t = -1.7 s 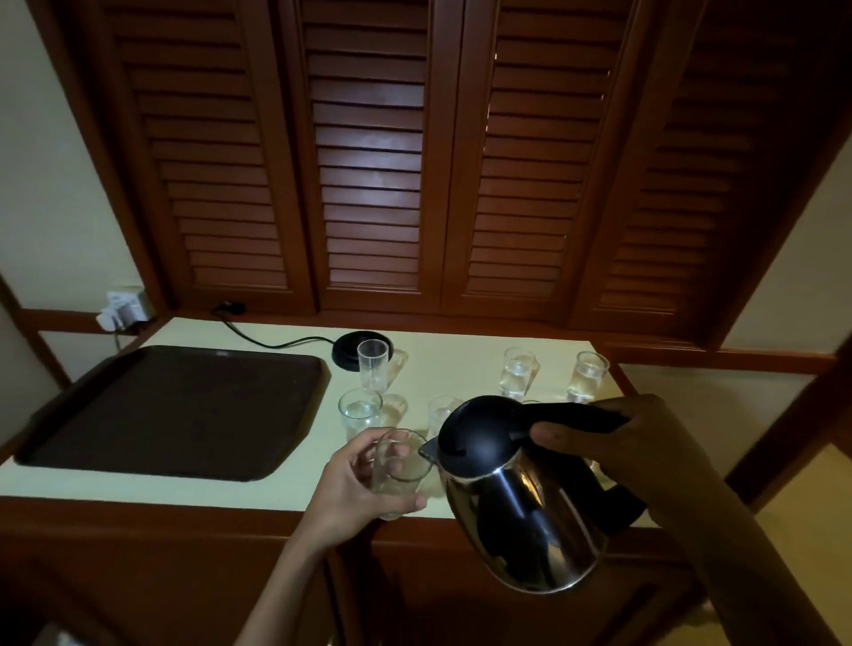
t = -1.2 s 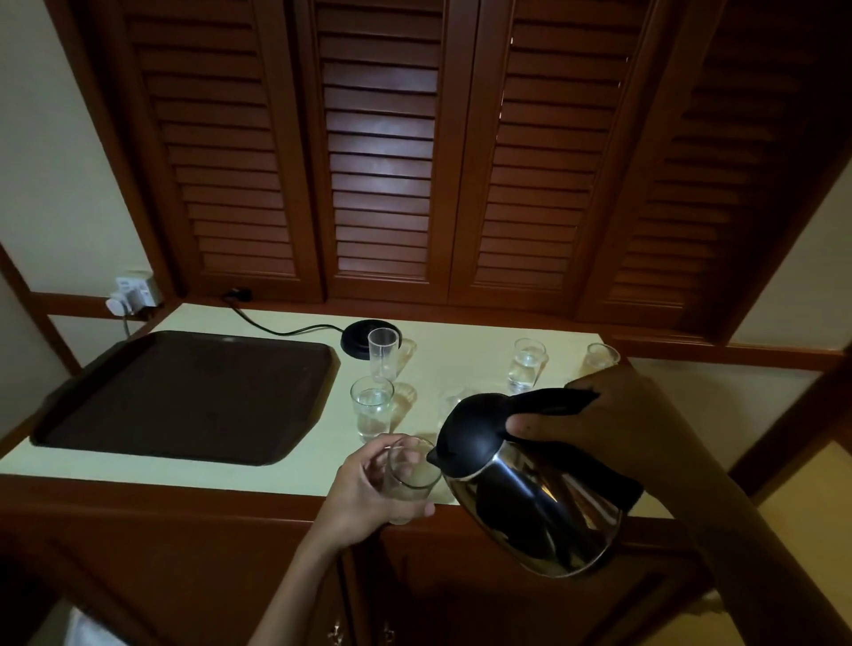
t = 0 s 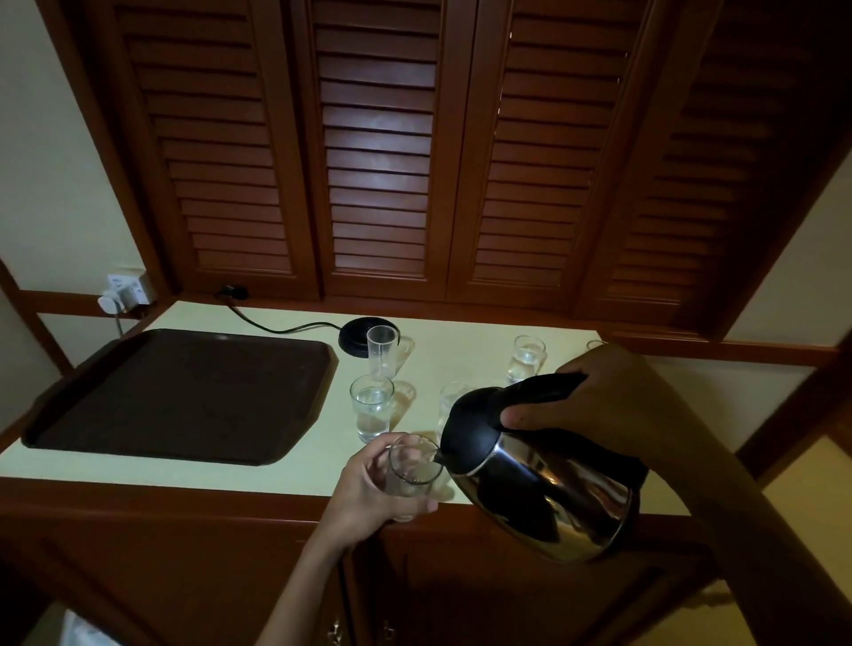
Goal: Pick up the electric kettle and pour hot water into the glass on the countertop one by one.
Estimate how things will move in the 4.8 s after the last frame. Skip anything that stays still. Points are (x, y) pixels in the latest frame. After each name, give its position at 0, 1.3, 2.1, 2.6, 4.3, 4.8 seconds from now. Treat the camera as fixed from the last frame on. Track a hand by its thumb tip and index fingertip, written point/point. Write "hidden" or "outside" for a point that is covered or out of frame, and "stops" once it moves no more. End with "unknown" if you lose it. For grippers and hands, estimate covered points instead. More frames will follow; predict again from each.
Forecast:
steel electric kettle with black lid and handle: (535, 470) (538, 469) (539, 467) (547, 472) (603, 424) (592, 420)
wide clear drinking glass: (413, 476) (414, 476) (416, 477) (421, 478) (462, 350) (459, 344)
left hand: (432, 513)/(415, 447) (433, 510)/(417, 444) (434, 510)/(419, 446) (439, 513)/(423, 449) (460, 346)/(461, 340) (465, 352)/(459, 298)
right hand: (499, 410)/(549, 415) (501, 410)/(551, 413) (505, 410)/(551, 411) (513, 412)/(562, 419) (658, 371)/(651, 392) (641, 368)/(629, 383)

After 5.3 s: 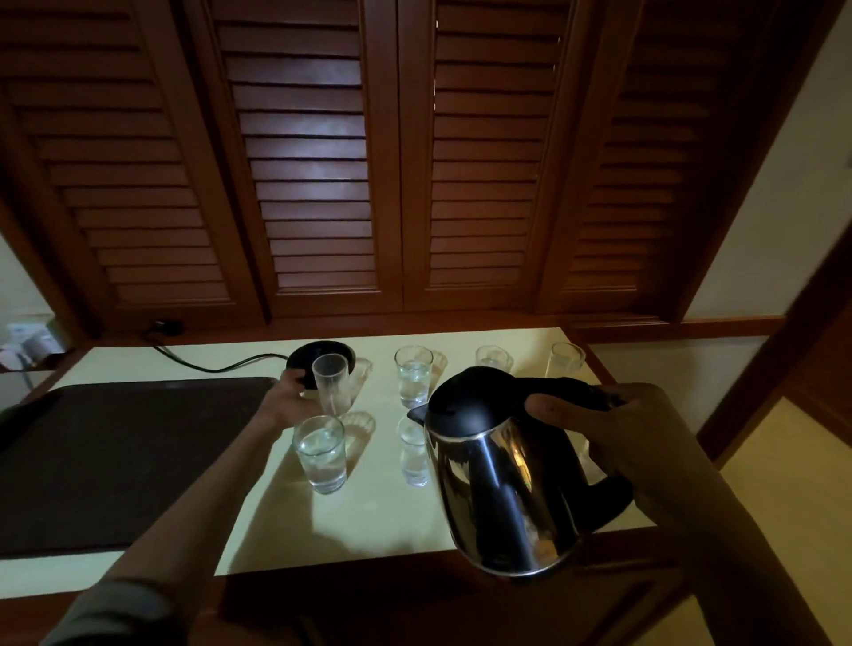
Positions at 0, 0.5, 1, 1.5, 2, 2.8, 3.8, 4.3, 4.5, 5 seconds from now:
steel electric kettle with black lid and handle: (502, 470) (478, 473) (472, 458) (456, 461) (453, 493) (454, 520) (463, 520) stops
slim clear drinking glass: (333, 384) (333, 384) (323, 356) (308, 440) (329, 487) (340, 522) (344, 526) stops
left hand: (333, 411)/(307, 373) (350, 406)/(338, 374) (342, 375)/(331, 325) (336, 465)/(320, 394) (364, 518)/(345, 445) (371, 555)/(355, 479) stops
right hand: (537, 406)/(543, 418) (509, 409)/(517, 417) (497, 392)/(510, 406) (496, 394)/(524, 416) (444, 419)/(483, 423) (403, 453)/(463, 445) (401, 465)/(457, 436) (399, 457)/(461, 431) (402, 459)/(461, 435) (399, 463)/(462, 439)

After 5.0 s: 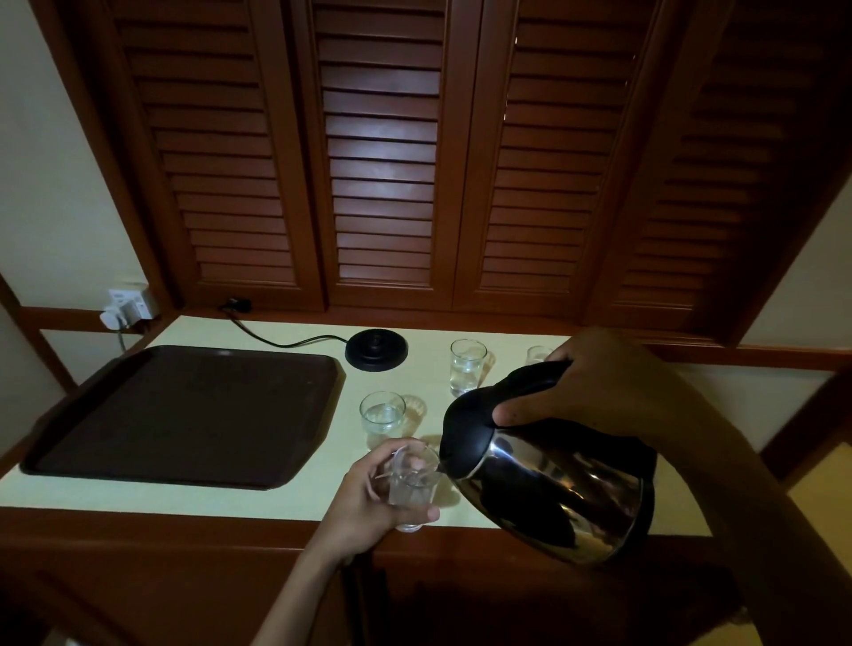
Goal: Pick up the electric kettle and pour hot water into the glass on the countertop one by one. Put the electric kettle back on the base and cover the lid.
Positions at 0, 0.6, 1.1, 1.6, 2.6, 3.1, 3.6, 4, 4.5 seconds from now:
steel electric kettle with black lid and handle: (542, 473) (541, 477) (541, 482) (545, 493) (564, 432) (556, 423) (536, 376) (443, 261) (378, 284)
slim clear drinking glass: (413, 486) (413, 490) (411, 496) (411, 495) (393, 336) (391, 369) stops
left hand: (437, 516)/(423, 450) (434, 520)/(421, 455) (434, 525)/(420, 459) (436, 527)/(421, 460) (413, 346)/(394, 319) (399, 373)/(392, 363) (382, 280)/(409, 259) (414, 222)/(417, 216) (364, 258)/(358, 254)
right hand: (487, 416)/(538, 407) (487, 418)/(535, 411) (485, 423)/(531, 407) (528, 425)/(572, 427) (617, 371)/(625, 394) (615, 367)/(614, 381) (579, 312)/(606, 330) (482, 213)/(507, 235) (403, 262)/(415, 272)

